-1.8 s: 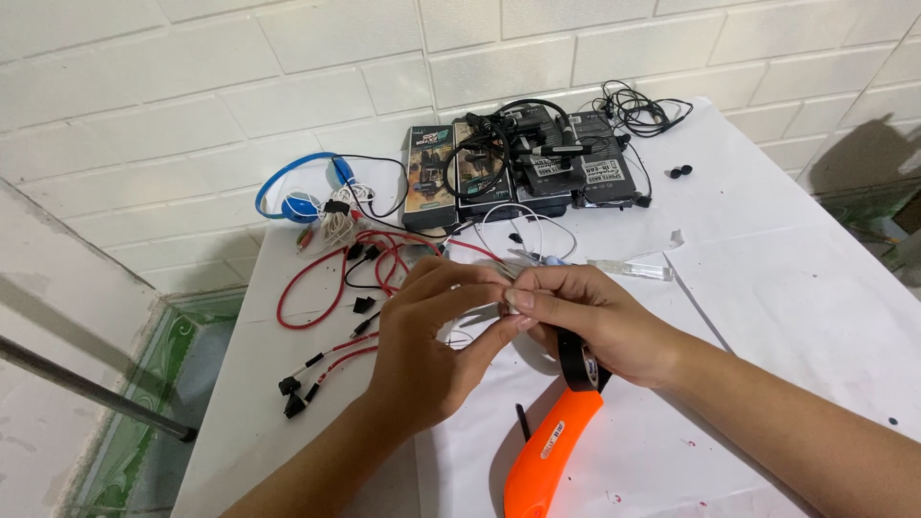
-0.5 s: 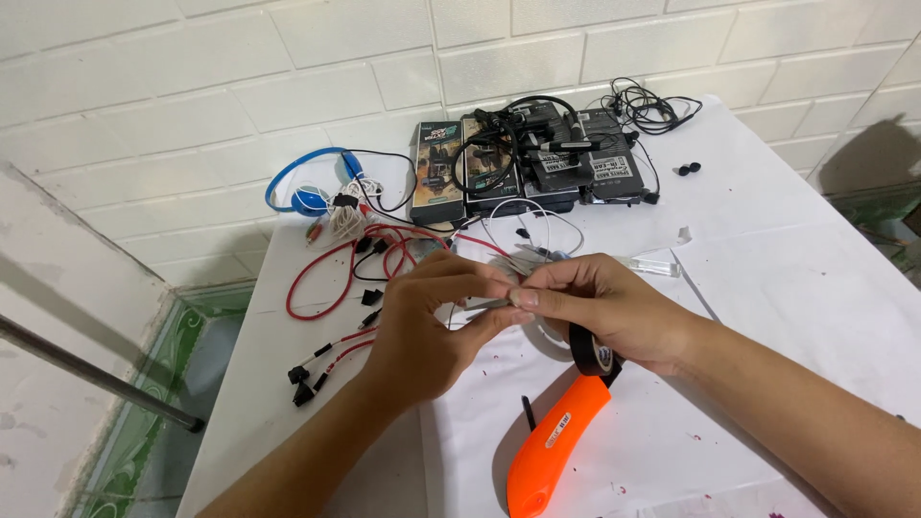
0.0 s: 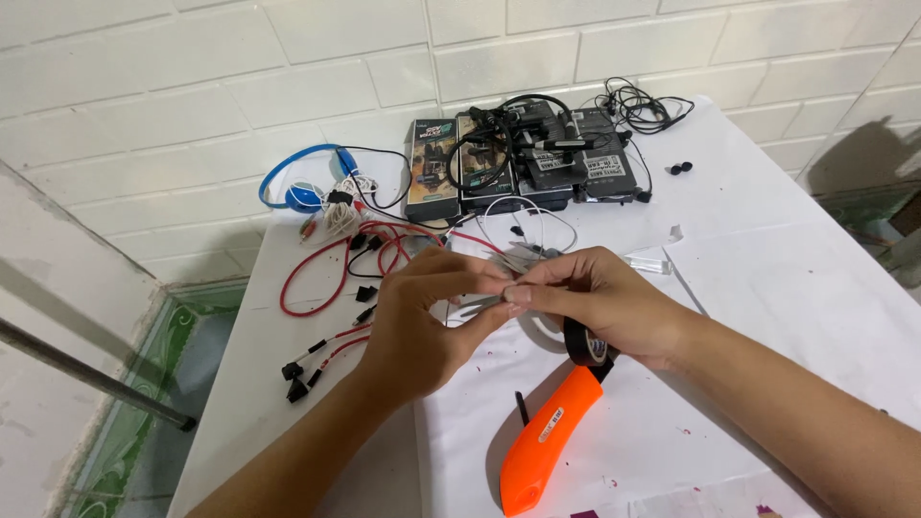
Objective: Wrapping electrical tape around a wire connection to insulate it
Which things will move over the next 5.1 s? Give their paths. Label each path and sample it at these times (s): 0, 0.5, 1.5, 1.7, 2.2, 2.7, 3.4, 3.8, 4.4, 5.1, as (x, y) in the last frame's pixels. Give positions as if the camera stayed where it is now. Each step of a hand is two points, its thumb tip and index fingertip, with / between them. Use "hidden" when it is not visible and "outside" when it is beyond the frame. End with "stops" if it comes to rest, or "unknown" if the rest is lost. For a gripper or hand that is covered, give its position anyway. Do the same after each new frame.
black electrical tape roll: (586, 341) (588, 343) (556, 311) (551, 304) (536, 289) (535, 301) (549, 306) (545, 317) stops
white earphone wire: (504, 298) (506, 299) (514, 264) (519, 258) (528, 243) (522, 260) (522, 267) (516, 281) (517, 286) (520, 288)
left hand: (517, 306)/(507, 287) (504, 312)/(506, 295) (562, 319)/(532, 293) (538, 316)/(530, 283) (536, 307)/(507, 288) (540, 316)/(508, 289) (518, 301)/(513, 275) (516, 299)/(510, 286) (499, 289)/(510, 298) (497, 294)/(502, 301)
right hand: (514, 294)/(505, 310) (515, 297)/(514, 318) (532, 259)/(517, 275) (538, 254)/(524, 268) (555, 244)/(531, 256) (546, 269)/(518, 262) (544, 271)/(520, 260) (535, 284)/(508, 278) (528, 290)/(507, 289) (535, 283)/(508, 287)

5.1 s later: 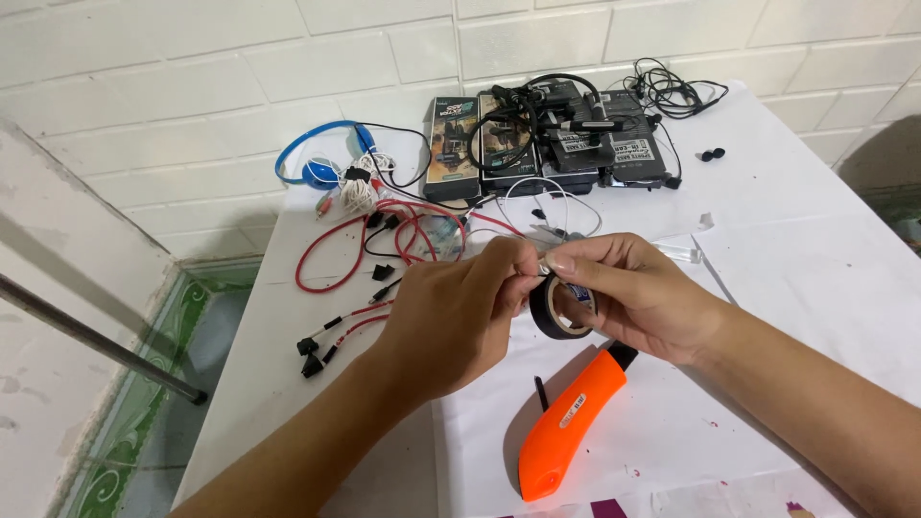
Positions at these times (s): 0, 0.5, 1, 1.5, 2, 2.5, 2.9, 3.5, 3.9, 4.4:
black electrical tape roll: (563, 307) (564, 312) (584, 315) (586, 321) (587, 319) stops
left hand: (521, 272)/(526, 280) (528, 273)/(532, 277) (535, 274)/(542, 241) (537, 276)/(551, 259) (531, 266)/(545, 255) (536, 269)/(540, 253) (536, 272)/(539, 255) (531, 283)/(537, 270) stops
right hand: (557, 264)/(528, 268) (557, 271)/(527, 271) (575, 260)/(544, 266) (556, 271)/(535, 275) (553, 266)/(529, 275) (547, 261)/(536, 274) (543, 260)/(536, 274) (544, 268)/(544, 280) stops

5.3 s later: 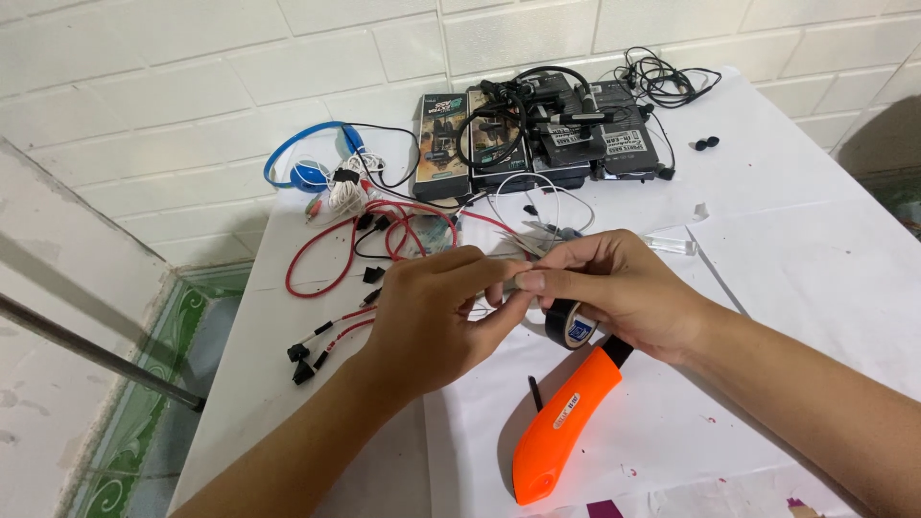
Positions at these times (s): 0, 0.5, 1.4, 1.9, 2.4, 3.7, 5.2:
black electrical tape roll: (571, 322) (575, 297) (574, 306) (556, 301) (550, 305) (552, 303) (548, 287)
white earphone wire: (511, 283) (525, 242) (525, 245) (532, 251) (530, 259) (511, 259) (517, 250)
left hand: (522, 284)/(525, 272) (557, 303)/(548, 278) (561, 301)/(559, 286) (536, 277)/(530, 288) (525, 269)/(519, 277) (524, 265)/(529, 279) (511, 254)/(525, 261)
right hand: (526, 280)/(525, 288) (545, 243)/(542, 258) (544, 247)/(539, 260) (556, 256)/(539, 269) (549, 268)/(531, 269) (544, 263)/(514, 281) (538, 261)/(518, 294)

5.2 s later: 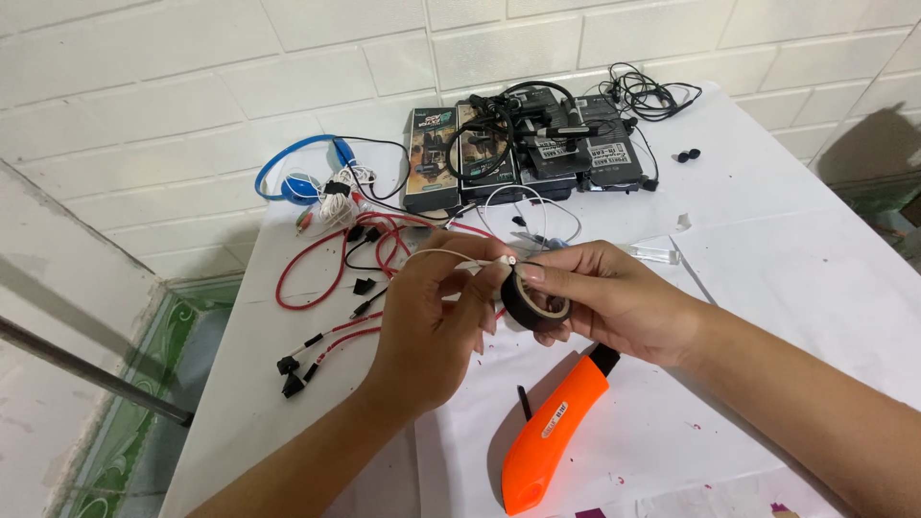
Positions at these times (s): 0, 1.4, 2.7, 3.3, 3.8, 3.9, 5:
black electrical tape roll: (535, 296) (548, 285) (547, 280) stops
left hand: (499, 265)/(512, 271) (510, 277)/(508, 271) (512, 281)/(512, 268) (506, 272)/(516, 266) (500, 259)/(510, 262) (502, 261)/(511, 262) (500, 275)/(508, 262)
right hand: (526, 271)/(507, 304) (533, 258)/(526, 272) (530, 256)/(534, 267) (527, 255)/(532, 267) (523, 254)/(525, 265) (526, 252)/(528, 264) (529, 246)/(534, 258)

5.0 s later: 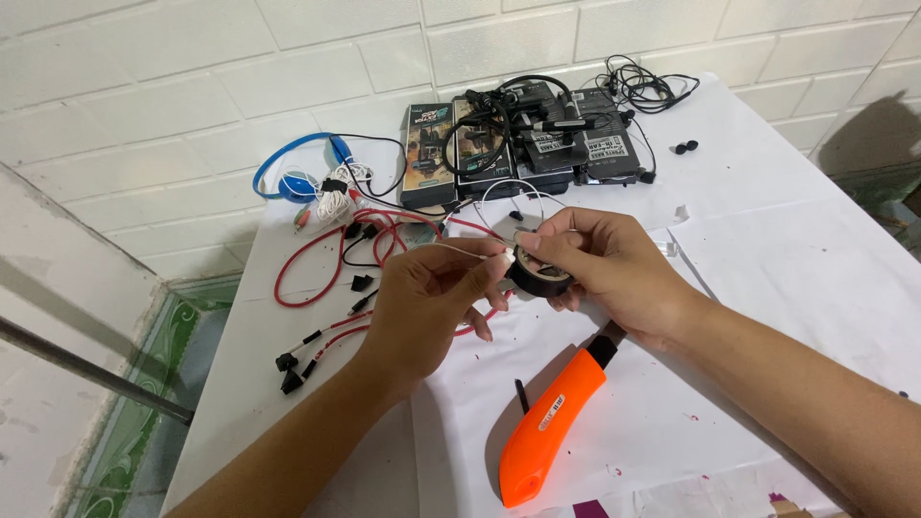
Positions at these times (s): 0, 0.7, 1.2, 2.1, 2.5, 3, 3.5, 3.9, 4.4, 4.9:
black electrical tape roll: (543, 268) (547, 266) (581, 285) (572, 317) stops
white earphone wire: (508, 255) (509, 260) (504, 258) (506, 280) (508, 280) (513, 285) (516, 285) (517, 288) stops
left hand: (498, 268)/(506, 256) (502, 271)/(509, 263) (495, 265)/(501, 259) (512, 287)/(517, 272) (512, 282)/(518, 276) (516, 288)/(525, 288) (516, 285)/(525, 279) (520, 288)/(531, 283) (524, 291)/(532, 285) (522, 289)/(538, 275)
right hand: (526, 239)/(531, 252) (533, 230)/(533, 247) (523, 257)/(523, 264) (515, 273)/(521, 310) (516, 270)/(519, 311) (513, 273)/(516, 315) (526, 271)/(530, 312) (505, 268)/(517, 313) (507, 271)/(519, 313) (519, 275)/(537, 319)

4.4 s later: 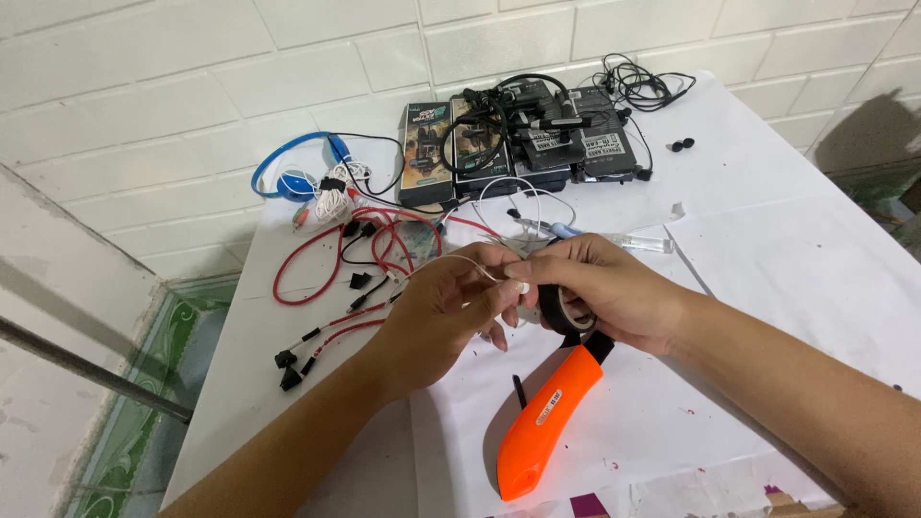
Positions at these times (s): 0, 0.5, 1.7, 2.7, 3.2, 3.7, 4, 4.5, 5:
black electrical tape roll: (567, 308) (568, 310) (575, 285) (569, 286) (568, 286) (566, 289) (566, 290) (564, 291) (563, 297)
white earphone wire: (517, 286) (521, 287) (514, 281) (504, 275) (503, 275) (502, 273) stops
left hand: (521, 287)/(529, 281) (518, 285)/(534, 271) (520, 291)/(518, 277) (509, 284)/(492, 256) (515, 289)/(493, 263) (513, 283)/(502, 264) (513, 281)/(500, 257) stops
right hand: (504, 268)/(516, 309) (516, 271)/(534, 315) (518, 275)/(517, 265) (525, 267)/(524, 279) (524, 266)/(522, 274) (523, 267)/(523, 278) (524, 267)/(521, 278) (522, 271)/(516, 281) (517, 273)/(521, 289)

